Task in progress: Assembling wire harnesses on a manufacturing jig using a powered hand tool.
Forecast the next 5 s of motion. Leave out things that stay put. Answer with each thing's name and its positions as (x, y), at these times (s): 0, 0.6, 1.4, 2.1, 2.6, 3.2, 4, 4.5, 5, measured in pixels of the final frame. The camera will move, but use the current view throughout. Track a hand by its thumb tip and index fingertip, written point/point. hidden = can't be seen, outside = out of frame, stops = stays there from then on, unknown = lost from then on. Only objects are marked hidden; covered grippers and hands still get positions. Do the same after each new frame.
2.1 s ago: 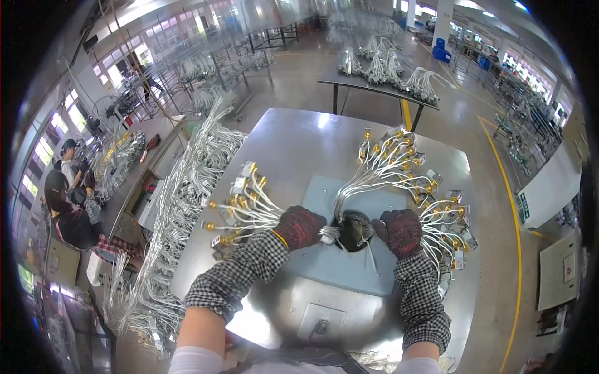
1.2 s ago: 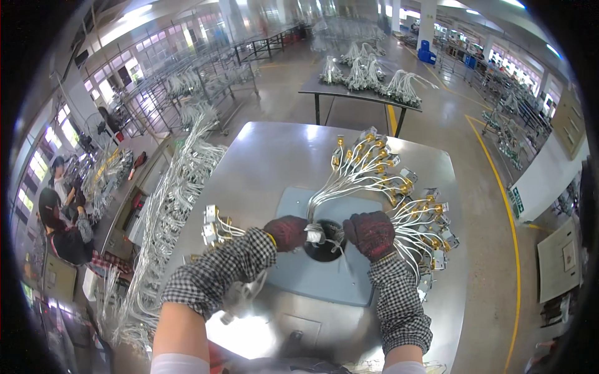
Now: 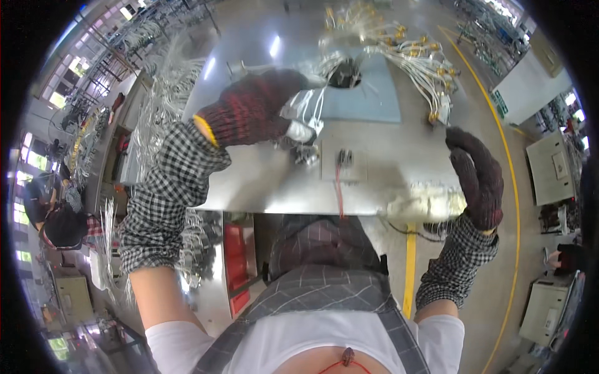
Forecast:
bundle of metal thermostats with silver tubes: (304, 93) (297, 89) (282, 92) stops
yellow electric screwdriver: hidden (463, 226) (457, 223) (513, 264) (428, 110) (434, 113) (433, 113) (425, 124) (436, 111)
left hand: (299, 125)/(321, 80) (317, 131)/(322, 108) (315, 160)/(329, 131) (310, 165)/(324, 141) (243, 151)/(220, 137) (218, 158)/(214, 150) (234, 156)/(225, 152) (222, 149)/(221, 146) (233, 138)/(230, 129)
right hand: (456, 154)/(455, 132) (446, 235)/(437, 238) (455, 224)/(457, 216) (514, 291)/(542, 270) (429, 105)/(414, 86) (437, 129)/(423, 116) (444, 128)/(424, 117) (434, 131)/(408, 105) (455, 106)/(431, 82)

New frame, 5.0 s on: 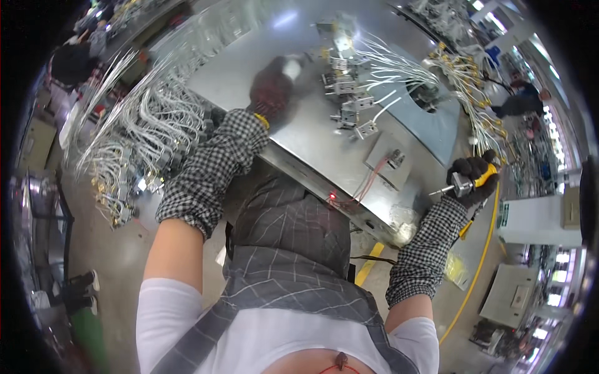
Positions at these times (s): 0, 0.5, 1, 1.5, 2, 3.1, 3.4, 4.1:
yellow electric screwdriver: (482, 177) (483, 177) (477, 176) (475, 177) (472, 174) (464, 171) (463, 173) (468, 174)
metal thermostat with tube: (366, 130) (366, 130) (366, 130) (366, 130) (366, 130) (360, 130) (359, 143) (358, 174)
left hand: (300, 71)/(302, 62) (301, 66)/(297, 51) (392, 325)/(440, 309) (377, 331)/(426, 322) (380, 93)/(407, 72) (355, 116)/(383, 116) (354, 116)/(379, 124) (350, 177)/(381, 162)
right hand: (498, 184)/(492, 154) (500, 184)/(492, 155) (496, 181)/(488, 156) (492, 181)/(480, 147) (488, 181)/(478, 148) (485, 165)/(467, 140) (483, 172)/(468, 146) (484, 175)/(470, 144)

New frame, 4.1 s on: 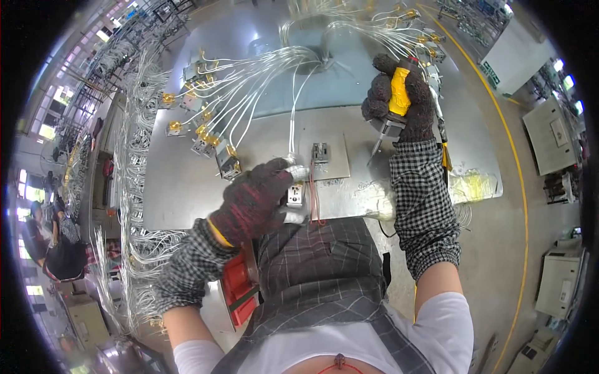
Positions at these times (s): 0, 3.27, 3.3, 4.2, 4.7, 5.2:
yellow electric screwdriver: (400, 93) (412, 93) (410, 93) (405, 94) (402, 96) (427, 56)
metal thermostat with tube: (296, 195) (297, 193) (297, 193) (297, 193) (297, 193) (300, 148)
metal thermostat with tube: hidden (276, 189) (276, 189) (276, 189) (276, 189) (283, 154)
left hand: (290, 205)/(302, 170) (288, 250)/(288, 239) (292, 251)/(294, 239) (374, 245)/(377, 239) (293, 218)/(281, 173) (314, 174)/(309, 129)
right hand: (417, 77)/(373, 60) (444, 82)/(391, 58) (440, 81)/(387, 58) (424, 77)/(387, 61) (425, 81)/(379, 61) (452, 44)/(422, 3)

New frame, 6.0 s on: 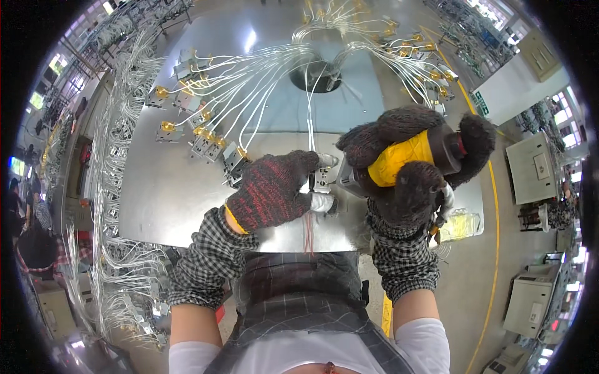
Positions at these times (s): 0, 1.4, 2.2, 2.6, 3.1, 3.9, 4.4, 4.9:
yellow electric screwdriver: (401, 160) (394, 173) (393, 171) (387, 171) (437, 160) (402, 164) (348, 179) (335, 171)
metal thermostat with tube: hidden (298, 187) (297, 188) (297, 187) (310, 180) (323, 180) hidden hidden
left hand: (332, 204)/(328, 161) (308, 206)/(305, 165) (312, 213)/(303, 163) (311, 214)/(303, 164) (321, 205)/(316, 154) (322, 198)/(327, 160) (232, 182)/(250, 165) (228, 166)/(236, 136)
right hand: (432, 199)/(460, 112) (387, 181)/(395, 122) (448, 156)/(397, 112) (439, 166)/(423, 95) (487, 164)/(465, 120) (394, 168)/(399, 121) (304, 177)/(324, 117) (302, 169)/(317, 116)

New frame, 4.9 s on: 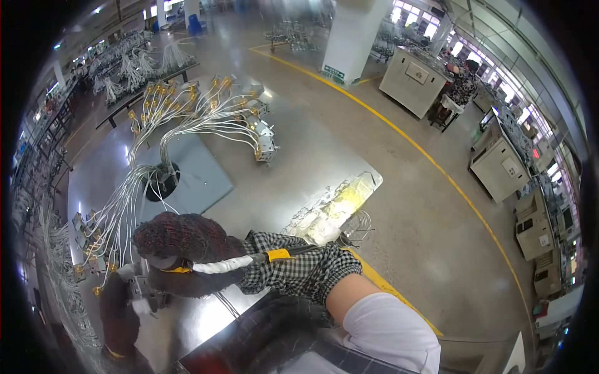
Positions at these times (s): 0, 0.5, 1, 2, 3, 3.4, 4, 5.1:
yellow electric screwdriver: (173, 266) (176, 265) (179, 271) (210, 226) (186, 257) (188, 252) (179, 262) (168, 268)
metal thermostat with tube: (140, 285) hidden hidden (204, 266) hidden hidden hidden hidden
metal thermostat with tube: hidden hidden hidden (153, 295) hidden hidden hidden (162, 306)
left hand: (142, 296)/(134, 272) (202, 302)/(179, 275) (202, 297)/(177, 275) (219, 280)/(193, 251) (200, 279)/(188, 258) (199, 282)/(183, 264) (107, 287)/(93, 274) (161, 305)/(142, 286)
right hand: (156, 279)/(137, 246) (154, 268)/(139, 233) (161, 274)/(141, 234) (219, 205)/(177, 190) (169, 260)/(161, 214) (169, 267)/(158, 213) (166, 273)/(147, 231) (158, 274)/(134, 234)

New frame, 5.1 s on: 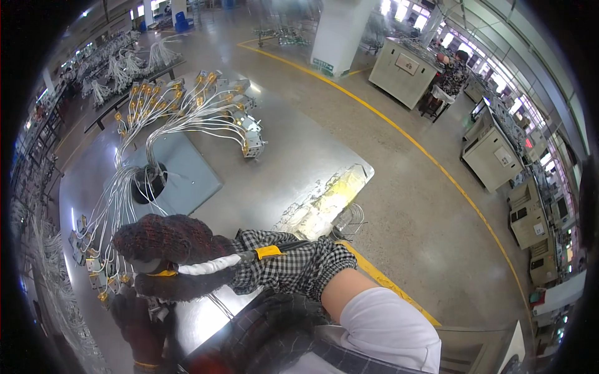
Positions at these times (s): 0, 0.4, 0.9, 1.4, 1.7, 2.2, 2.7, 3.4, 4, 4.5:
yellow electric screwdriver: (159, 270) (165, 269) (188, 212) (210, 211) (174, 240) (185, 232) (170, 261) (167, 260) (179, 239) (170, 246)
metal thermostat with tube: (157, 309) (173, 307) (184, 275) (188, 265) (193, 264) (191, 267) hidden hidden (190, 265) (190, 265)
left hand: (157, 307)/(137, 289) (171, 298)/(160, 280) (211, 282)/(178, 250) (212, 274)/(187, 247) (204, 275)/(189, 252) (214, 274)/(188, 253) (186, 299)/(165, 278) (173, 297)/(161, 282) (205, 300)/(180, 270) (203, 295)/(179, 268)
right hand: (150, 277)/(122, 236) (150, 284)/(124, 237) (172, 231)/(181, 143) (177, 227)/(177, 182) (158, 250)/(145, 192) (171, 251)/(160, 191) (154, 277)/(127, 232) (158, 272)/(129, 226) (166, 271)/(149, 213) (158, 259)/(153, 176)

